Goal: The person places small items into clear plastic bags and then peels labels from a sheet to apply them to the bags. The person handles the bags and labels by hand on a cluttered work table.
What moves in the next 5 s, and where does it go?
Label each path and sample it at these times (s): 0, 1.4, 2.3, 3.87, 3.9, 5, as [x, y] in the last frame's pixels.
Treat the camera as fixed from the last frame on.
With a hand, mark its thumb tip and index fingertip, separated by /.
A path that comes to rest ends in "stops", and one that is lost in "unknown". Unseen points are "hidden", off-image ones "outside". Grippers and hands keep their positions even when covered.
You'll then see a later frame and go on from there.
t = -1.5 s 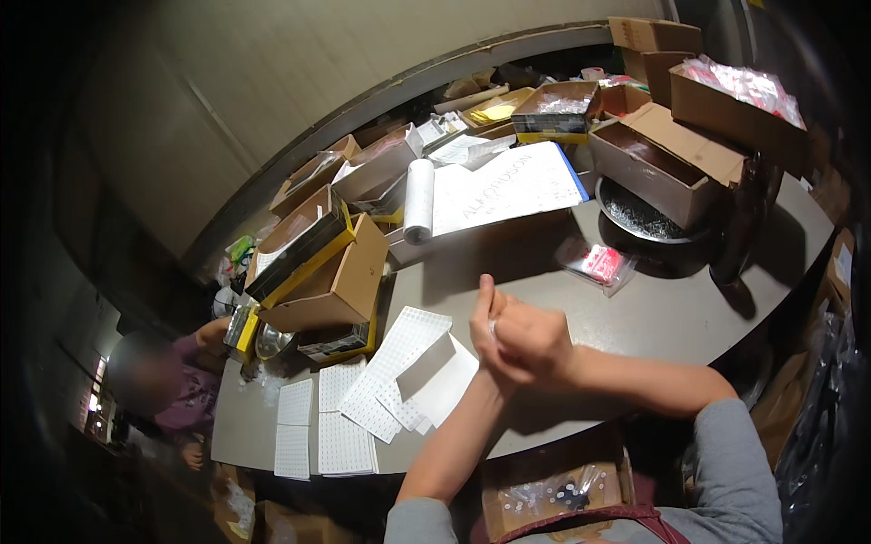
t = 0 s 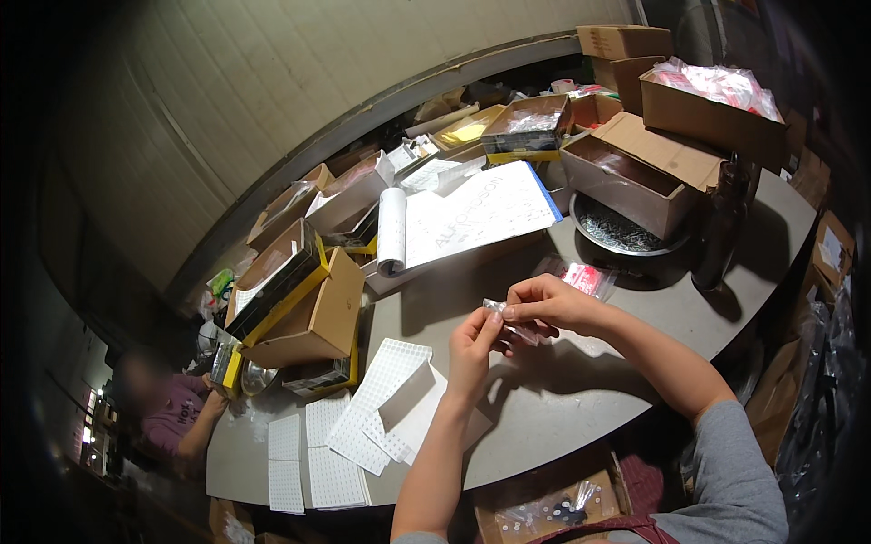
stack of small red-striped zip bags: [519, 324] [518, 321] [508, 304] [507, 301] [506, 300] [519, 300]
clear outer bag with red print: [514, 321] [518, 319] [511, 300] [507, 301] [506, 300] [516, 300]
left hand: [495, 312]/[511, 323] [532, 334]/[525, 338] [507, 315]/[498, 313] [509, 315]/[493, 301] [510, 316]/[493, 300] [500, 313]/[496, 302]
right hand: [507, 315]/[524, 325] [530, 323]/[528, 311] [511, 309]/[512, 306] [516, 298]/[507, 300] [515, 295]/[507, 300] [519, 315]/[510, 305]

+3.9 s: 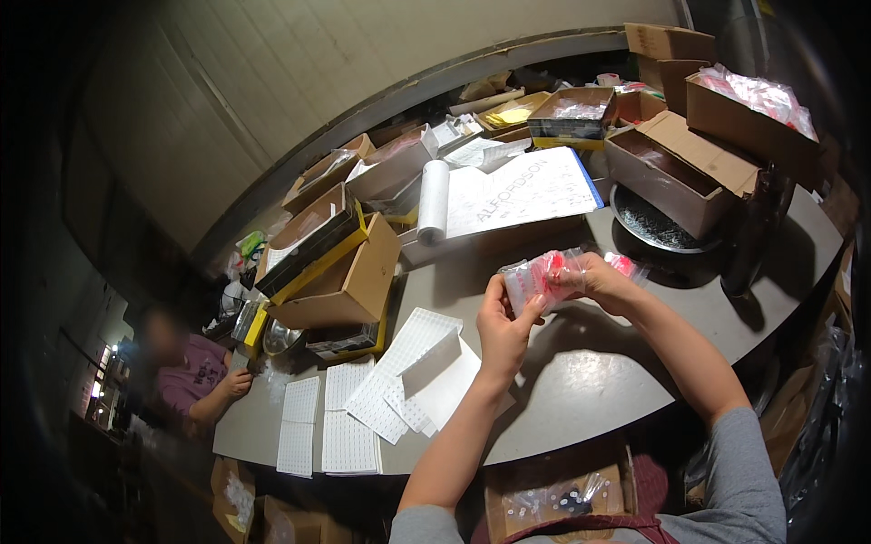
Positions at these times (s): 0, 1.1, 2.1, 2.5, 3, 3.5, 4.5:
stack of small red-striped zip bags: [542, 280] [554, 281] [551, 277] [560, 255] [544, 310] [554, 302] [554, 388]
clear outer bag with red print: [542, 280] [552, 281] [540, 278] [513, 266] [352, 381] [290, 530] hidden
left hand: [545, 295]/[529, 278] [535, 291]/[532, 280] [525, 287]/[528, 282] [478, 276]/[487, 274] [335, 413]/[332, 408] [302, 543]/[305, 539] [540, 396]/[528, 372]
right hand: [551, 275]/[542, 280] [553, 297]/[544, 286] [550, 293]/[541, 279] [565, 259]/[558, 244] [545, 316]/[540, 304] [561, 298]/[553, 294] [564, 391]/[561, 376]

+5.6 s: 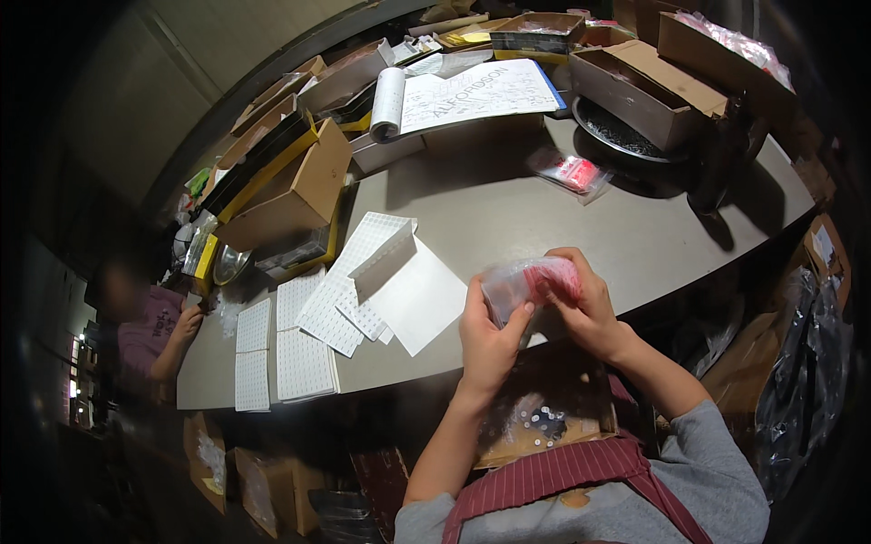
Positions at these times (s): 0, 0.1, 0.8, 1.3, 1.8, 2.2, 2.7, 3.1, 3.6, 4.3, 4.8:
stack of small red-striped zip bags: [528, 284] [530, 285] [520, 277] [507, 320] [528, 256] [526, 262] [525, 271] [518, 270] [525, 263] [497, 267] [481, 248]
left hand: [529, 302]/[509, 279] [524, 305]/[506, 280] [478, 282]/[485, 260] [459, 252]/[537, 244] [517, 269]/[475, 214] [523, 288]/[497, 248] [513, 289]/[497, 263] [509, 282]/[488, 257] [513, 289]/[496, 253] [498, 267]/[507, 242] [448, 217]/[483, 215]
right hand: [541, 288]/[544, 264] [541, 285]/[542, 263] [527, 296]/[526, 269] [512, 334]/[486, 301] [523, 265]/[524, 250] [542, 276]/[532, 233] [548, 276]/[540, 222] [520, 293]/[527, 227] [539, 269]/[541, 210] [510, 277]/[508, 250] [487, 258]/[484, 226]

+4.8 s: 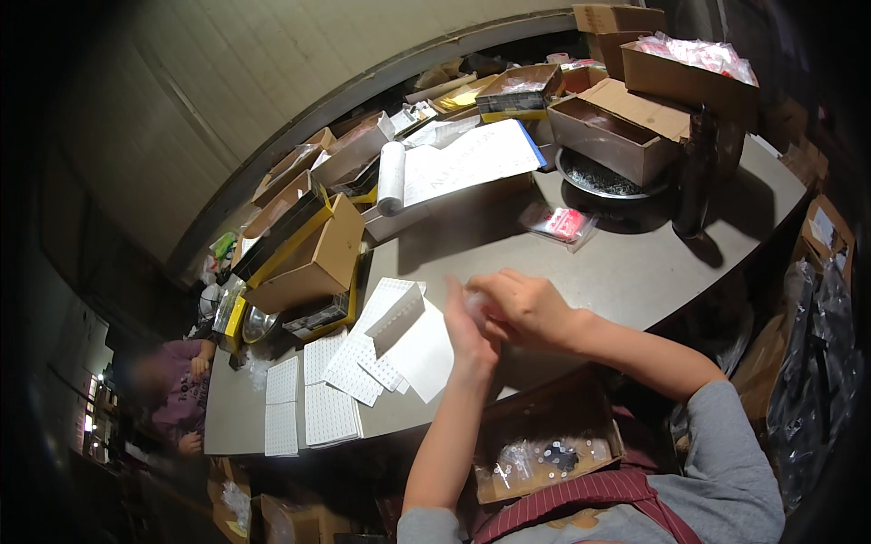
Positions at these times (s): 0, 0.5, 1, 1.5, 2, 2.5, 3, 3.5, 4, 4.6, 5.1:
stack of small red-striped zip bags: [479, 305] hidden hidden hidden [498, 269] [496, 265] [492, 274] [494, 278] stops
left hand: [449, 279]/[479, 275] [469, 260]/[494, 257] [470, 279]/[489, 274] [466, 266]/[487, 268] [468, 234]/[465, 258] [488, 267]/[472, 251] [477, 288]/[461, 250] [492, 281]/[478, 273] [507, 282]/[496, 269] [481, 295]/[475, 270] [497, 296]/[483, 260]
right hand: [484, 312]/[477, 285] [459, 279]/[473, 271] [456, 289]/[466, 282] [460, 290]/[472, 282] [490, 295]/[491, 239] [509, 273]/[496, 235] [512, 287]/[491, 241] [508, 306]/[493, 255] [507, 292]/[497, 253] [514, 283]/[498, 237] [518, 290]/[492, 230]

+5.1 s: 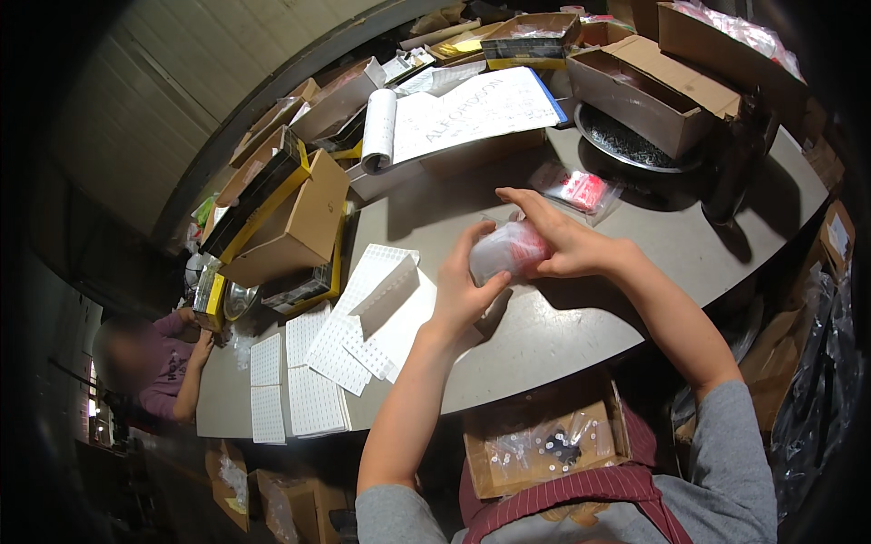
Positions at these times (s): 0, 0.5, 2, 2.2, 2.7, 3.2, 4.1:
stack of small red-striped zip bags: [509, 252] [509, 247] [479, 269] stops
folded, partly peeled label sheet: [397, 310] [397, 310] [397, 310] [397, 310] [410, 344] [435, 387] [455, 390]
short label sheets printed with H: [369, 352] [369, 352] [369, 352] [369, 352] [393, 345] [418, 337] [422, 363]
long white label sheet: [352, 314] [352, 314] [352, 314] [367, 304] [365, 307] [359, 315] [368, 312]
left hand: [503, 271]/[489, 227] [492, 273]/[502, 255] [386, 304]/[394, 299] [360, 295]/[336, 285] [408, 315]/[382, 306] [412, 351]/[403, 341] [405, 365]/[340, 325]
right hand: [528, 264]/[502, 193] [535, 257]/[525, 237] [490, 263]/[479, 254] [488, 252]/[445, 216] [507, 291]/[490, 280] [505, 311]/[495, 283] [468, 316]/[422, 293]

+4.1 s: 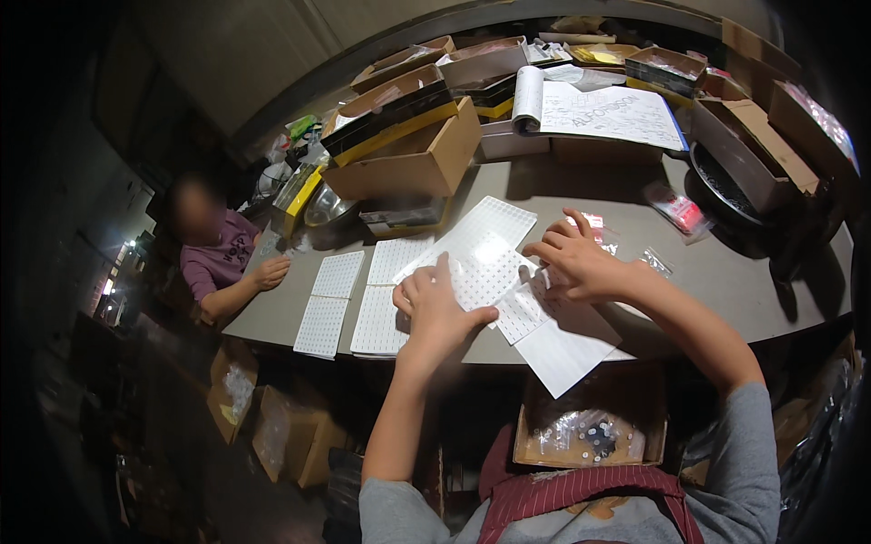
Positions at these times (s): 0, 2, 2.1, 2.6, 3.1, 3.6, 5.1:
folded, partly peeled label sheet: [561, 336] [629, 351] [631, 350] [624, 335] [628, 345] [628, 370] [613, 373]
short label sheets printed with H: [521, 311] [548, 342] [552, 360] [552, 372] [551, 383] [550, 395] [589, 315]
left hand: [488, 315]/[438, 259] [549, 357]/[532, 314] [546, 357]/[528, 315] [547, 341]/[529, 296] [555, 331]/[556, 303] [554, 340]/[565, 313] [548, 346]/[526, 303]
right hand: [562, 287]/[529, 253] [617, 336]/[602, 319] [621, 332]/[605, 318] [622, 316]/[603, 316] [623, 356]/[612, 295] [652, 351]/[623, 334] [664, 365]/[635, 355]

